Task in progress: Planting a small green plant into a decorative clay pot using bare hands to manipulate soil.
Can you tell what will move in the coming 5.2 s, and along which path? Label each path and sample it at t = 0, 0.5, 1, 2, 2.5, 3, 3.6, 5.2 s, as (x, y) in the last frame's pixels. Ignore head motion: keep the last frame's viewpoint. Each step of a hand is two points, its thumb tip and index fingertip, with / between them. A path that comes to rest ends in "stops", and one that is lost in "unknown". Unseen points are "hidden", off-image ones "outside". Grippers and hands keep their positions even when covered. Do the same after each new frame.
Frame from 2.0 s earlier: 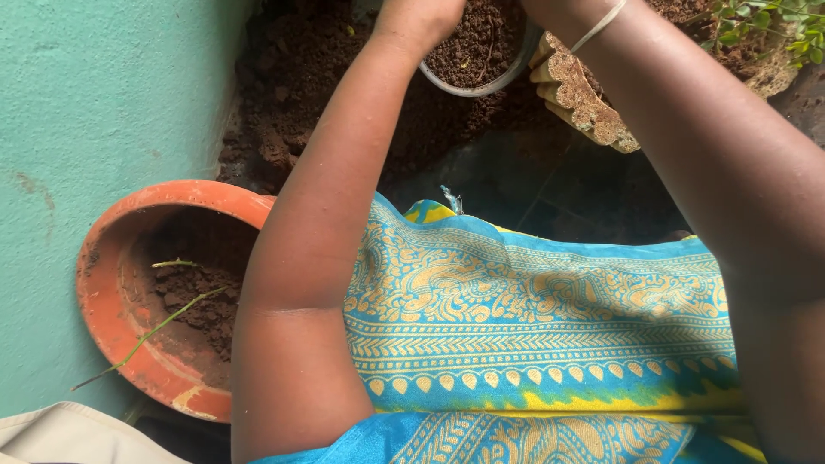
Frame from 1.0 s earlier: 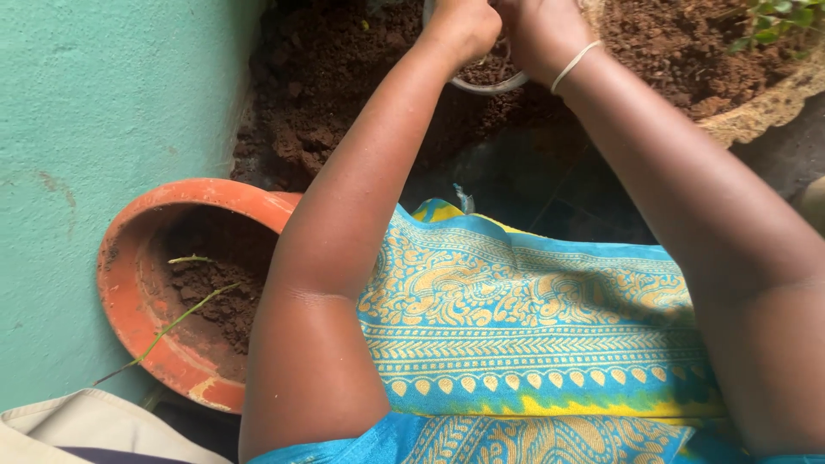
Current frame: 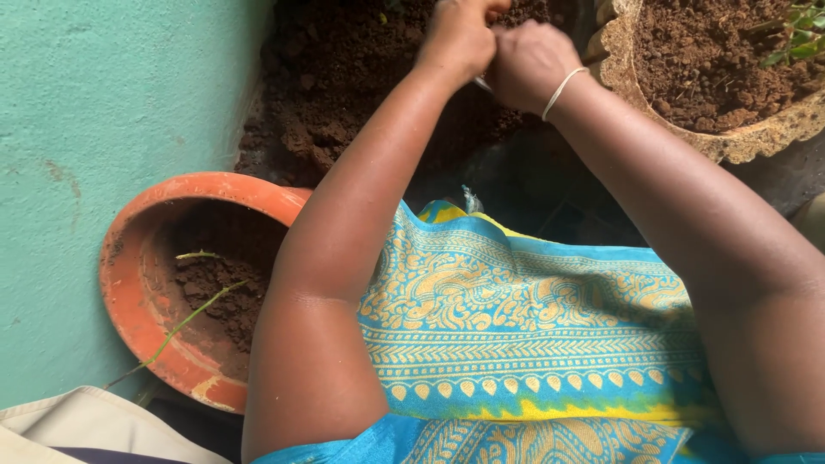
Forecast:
handful of brown soil: hidden hidden (416, 9) outside outside outside outside outside
left hand: (483, 24)/(502, 4) (415, 40)/outside (385, 63)/outside (448, 38)/outside outside outside outside outside
right hand: (494, 65)/(496, 51) (431, 92)/(438, 41) (433, 73)/(438, 4) (448, 47)/outside (528, 0)/outside outside outside outside

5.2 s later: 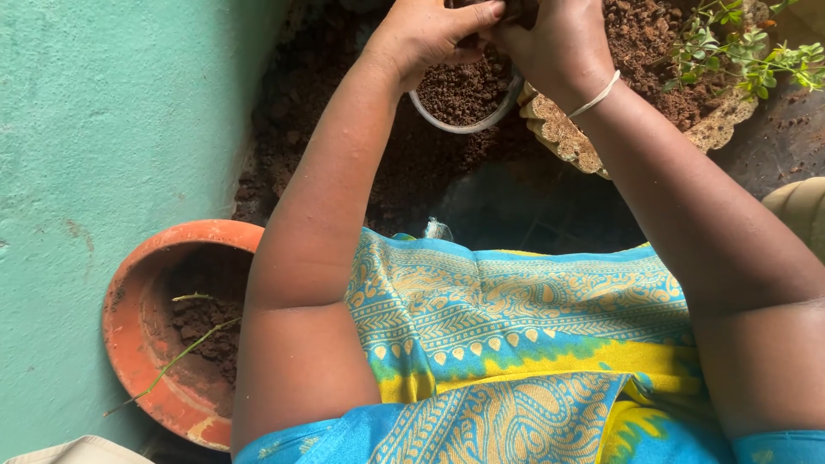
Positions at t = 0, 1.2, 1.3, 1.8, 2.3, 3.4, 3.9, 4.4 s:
handful of brown soil: (496, 8) (458, 10) (459, 14) (476, 8) hidden outside (449, 7) (455, 19)
left hand: (504, 13)/(492, 14) outside/(445, 14) outside/(446, 20) outside/(447, 9) outside/(470, 5) outside (454, 18)/(458, 5) (451, 0)/(454, 13)

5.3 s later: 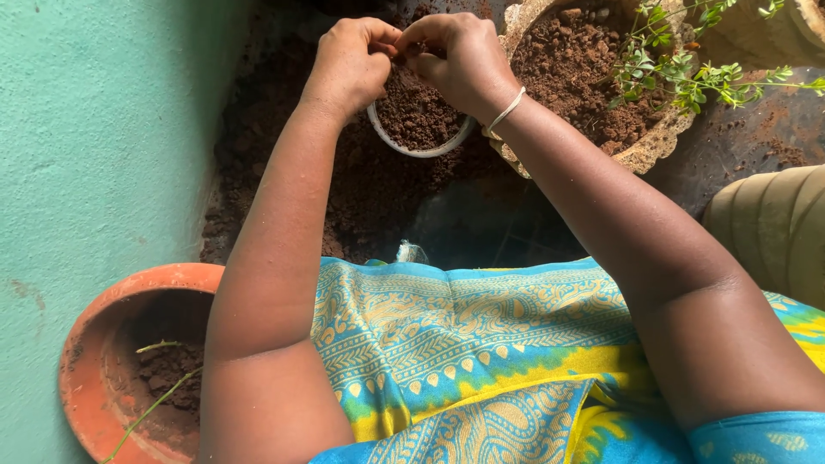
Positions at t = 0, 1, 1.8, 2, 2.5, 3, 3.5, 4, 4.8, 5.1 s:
left hand: (378, 61)/(402, 43) (401, 95)/(414, 53) (410, 117)/(409, 109) (412, 110)/(416, 105) (527, 106)/(532, 59) (525, 122)/(525, 71) (536, 143)/(521, 69) (522, 117)/(517, 72) (543, 77)/(538, 78) (531, 95)/(522, 83)
right hand: (411, 57)/(403, 43) (427, 117)/(416, 78) (445, 122)/(446, 100) (443, 114)/(439, 97) (543, 78)/(545, 46) (543, 129)/(525, 110) (552, 124)/(539, 102) (538, 141)/(565, 116) (553, 102)/(555, 93) (565, 110)/(568, 93)

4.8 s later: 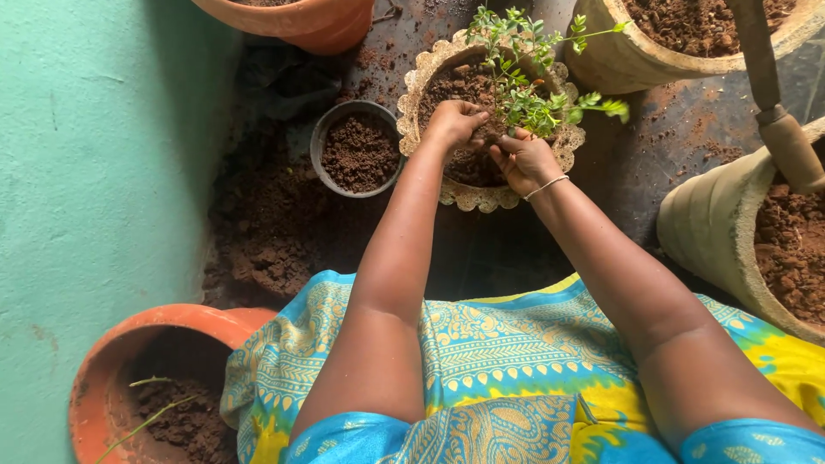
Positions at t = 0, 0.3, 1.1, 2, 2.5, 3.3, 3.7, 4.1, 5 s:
left hand: (488, 114)/(487, 115) (482, 130)/(475, 121) (474, 163)/(480, 123) (483, 122)/(479, 126) (483, 107)/(479, 123) (480, 121)/(483, 129) (470, 104)/(480, 125) (471, 125)/(477, 120) (492, 128)/(494, 125)
right hand: (502, 134)/(503, 126) (511, 140)/(513, 125) (505, 159)/(505, 145) (486, 137)/(481, 129) (484, 134)/(481, 136) (491, 129)/(487, 133) (511, 111)/(488, 130) (501, 128)/(490, 124) (504, 135)/(511, 127)

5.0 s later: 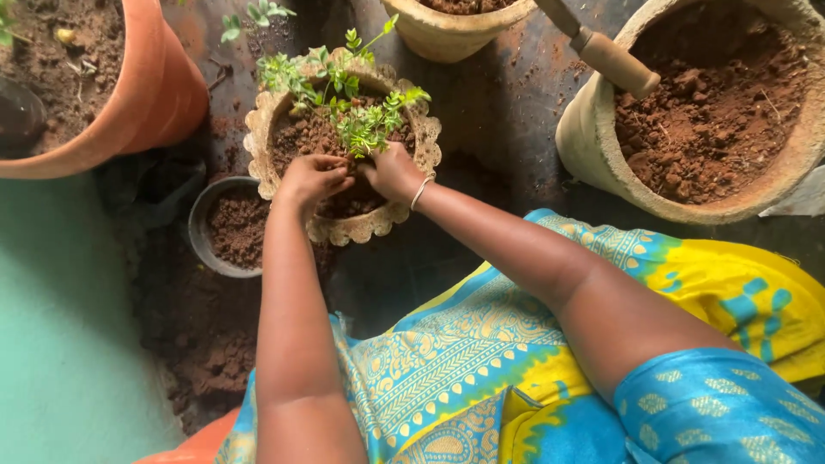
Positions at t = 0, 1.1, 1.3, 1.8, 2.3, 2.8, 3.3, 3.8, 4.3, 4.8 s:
left hand: (346, 170)/(349, 164) (360, 178)/(313, 150) (353, 174)/(316, 158) (338, 180)/(323, 162) (340, 182)/(323, 165) (338, 169)/(325, 164) (324, 156)/(322, 162) (311, 151)/(326, 167) (351, 173)/(326, 160) (333, 161)/(326, 165)
right hand: (360, 171)/(365, 158) (364, 180)/(349, 154) (359, 176)/(350, 154) (371, 172)/(375, 160) (362, 177)/(362, 164) (363, 171)/(370, 155) (349, 163)/(345, 150) (364, 162)/(370, 157) stops

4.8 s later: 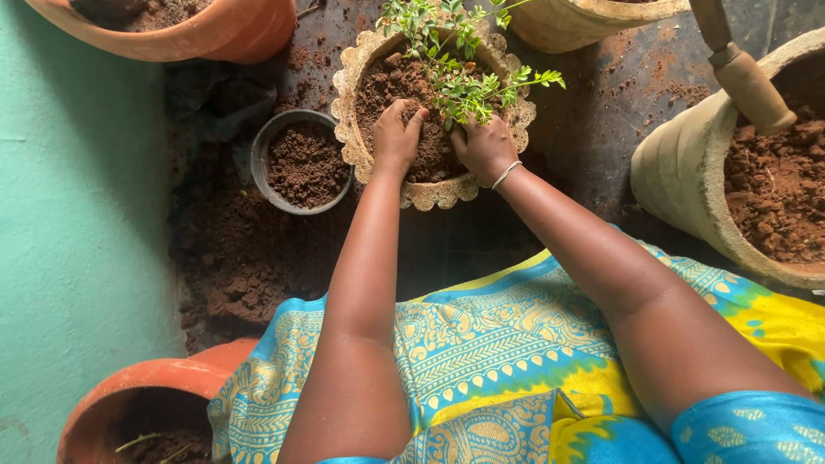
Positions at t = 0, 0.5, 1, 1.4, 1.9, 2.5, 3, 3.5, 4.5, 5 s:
left hand: (428, 111)/(417, 113) (415, 92)/(418, 101) (418, 108)/(420, 107) (414, 96)/(412, 115) (414, 101)/(417, 112) (439, 125)/(426, 72) (451, 159)/(434, 109) (424, 120)/(422, 108) (430, 119)/(419, 117) (427, 115)/(424, 111)
right hand: (453, 133)/(464, 124) (454, 132)/(462, 118) (452, 133)/(463, 121) (453, 131)/(458, 122) (462, 121)/(468, 111) (454, 101)/(438, 78) (448, 148)/(451, 104) (471, 102)/(464, 83) (452, 137)/(454, 103) (467, 116)/(460, 96)

